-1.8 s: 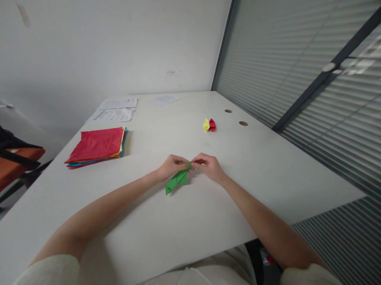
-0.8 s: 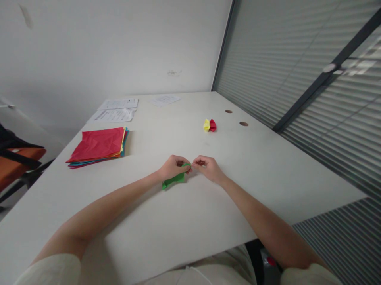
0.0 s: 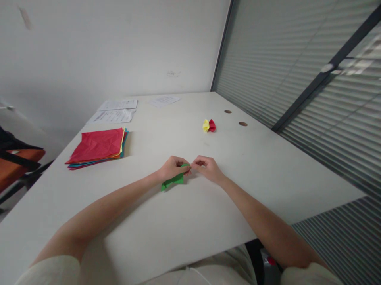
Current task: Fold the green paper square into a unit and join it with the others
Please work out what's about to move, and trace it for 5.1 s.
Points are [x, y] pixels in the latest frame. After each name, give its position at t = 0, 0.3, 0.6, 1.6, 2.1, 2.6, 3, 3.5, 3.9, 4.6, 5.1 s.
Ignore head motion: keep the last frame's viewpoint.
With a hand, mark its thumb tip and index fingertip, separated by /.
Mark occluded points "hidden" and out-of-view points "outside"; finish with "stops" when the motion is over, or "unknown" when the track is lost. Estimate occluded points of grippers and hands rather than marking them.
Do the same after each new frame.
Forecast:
folded green paper: [176, 179] [177, 178] [177, 179] [181, 177] [181, 177] [184, 173] [183, 174] [184, 175] [180, 169] stops
left hand: [192, 168]/[190, 172] [192, 164]/[190, 172] [192, 166]/[192, 173] [192, 164]/[193, 173] [193, 165]/[192, 173] [193, 164]/[192, 172] [193, 164]/[192, 172] [192, 164]/[192, 172] [187, 157]/[188, 162] stops
right hand: [191, 165]/[193, 168] [192, 163]/[194, 167] [189, 167]/[196, 174] [191, 163]/[196, 171] [192, 162]/[196, 172] [196, 157]/[198, 169] [195, 159]/[197, 169] [196, 158]/[200, 168] [201, 153]/[193, 159] [197, 157]/[192, 163] [197, 158]/[192, 164]

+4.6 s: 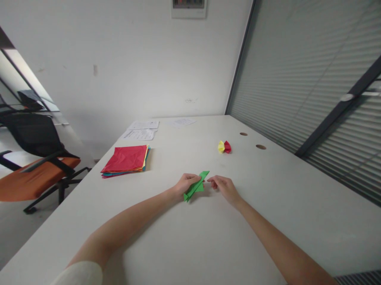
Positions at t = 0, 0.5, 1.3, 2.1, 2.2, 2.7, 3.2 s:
folded green paper: [196, 187] [197, 186] [198, 194] [199, 193] [199, 193] [199, 192] [204, 184]
left hand: [203, 177]/[203, 183] [204, 178]/[204, 183] [208, 186]/[206, 189] [207, 186]/[207, 187] [207, 186]/[207, 187] [207, 184]/[206, 185] [202, 176]/[198, 177]
right hand: [214, 176]/[208, 183] [213, 178]/[207, 184] [210, 179]/[215, 187] [210, 180]/[213, 188] [209, 180]/[213, 188] [210, 180]/[210, 186] [205, 186]/[205, 187]

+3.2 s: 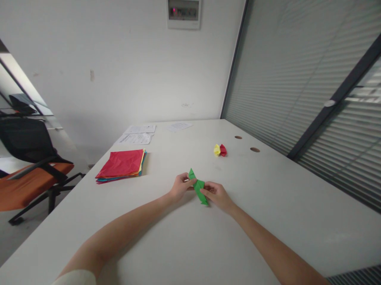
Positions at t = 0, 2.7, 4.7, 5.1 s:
left hand: [197, 180]/[193, 182] [192, 174]/[190, 168] outside [198, 185]/[193, 175]

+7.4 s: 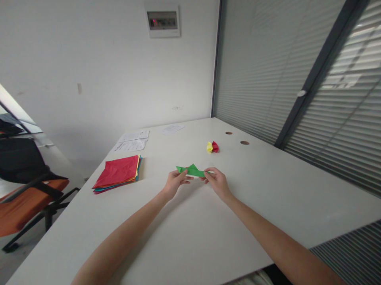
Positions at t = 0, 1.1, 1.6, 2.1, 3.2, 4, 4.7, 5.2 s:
folded green paper: [192, 171] [185, 170] [184, 172] [184, 174] [183, 168] [190, 163] [189, 165] [197, 171]
left hand: [188, 170]/[190, 170] [193, 172]/[192, 173] [194, 175]/[195, 173] [197, 178]/[196, 175] [192, 171]/[190, 169] [191, 174]/[191, 172] [191, 179]/[192, 172] [198, 188]/[197, 185]
right hand: [204, 172]/[205, 172] [201, 176]/[200, 171] [201, 174]/[197, 173] [199, 173]/[200, 174] [197, 178]/[196, 177] [199, 175]/[200, 175] [198, 176]/[198, 173] [198, 176]/[200, 178]

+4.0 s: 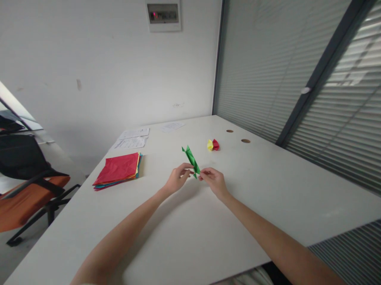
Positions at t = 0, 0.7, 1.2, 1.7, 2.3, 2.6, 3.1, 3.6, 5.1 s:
folded green paper: [192, 161] [190, 163] [198, 169] [201, 168] [201, 167] [200, 168] [195, 175] [194, 176] [204, 167]
left hand: [192, 171]/[192, 169] [192, 177]/[193, 170] [199, 186]/[198, 182] [196, 180]/[198, 177] [198, 178]/[196, 175] [191, 175]/[192, 166] [193, 170]/[186, 158] [187, 169]/[188, 162] [198, 183]/[200, 183]
right hand: [200, 173]/[201, 173] [200, 174]/[199, 171] [200, 174]/[202, 176] [202, 172]/[207, 176] [203, 171]/[207, 175] [203, 171]/[207, 175] [198, 179]/[202, 182] [199, 180]/[202, 184] [207, 168]/[210, 173]

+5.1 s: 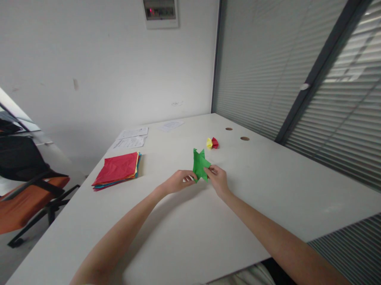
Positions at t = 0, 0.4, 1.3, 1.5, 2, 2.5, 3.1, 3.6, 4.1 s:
folded green paper: [201, 165] [196, 163] [195, 161] [196, 161] [195, 160] [193, 160] [194, 161] [188, 164] [187, 164]
left hand: [195, 183]/[197, 182] [195, 178]/[193, 179] [195, 176]/[193, 177] [195, 177]/[194, 177] [195, 176]/[194, 176] [194, 177]/[193, 175] [194, 179]/[196, 177] [191, 168]/[182, 158] [186, 171]/[188, 168]
right hand: [204, 167]/[207, 171] [200, 170]/[200, 167] [200, 174]/[204, 159] [200, 174]/[203, 160] [199, 173]/[197, 166] [200, 173]/[198, 171] [199, 177]/[193, 168] [197, 179]/[189, 175] [199, 175]/[196, 176]

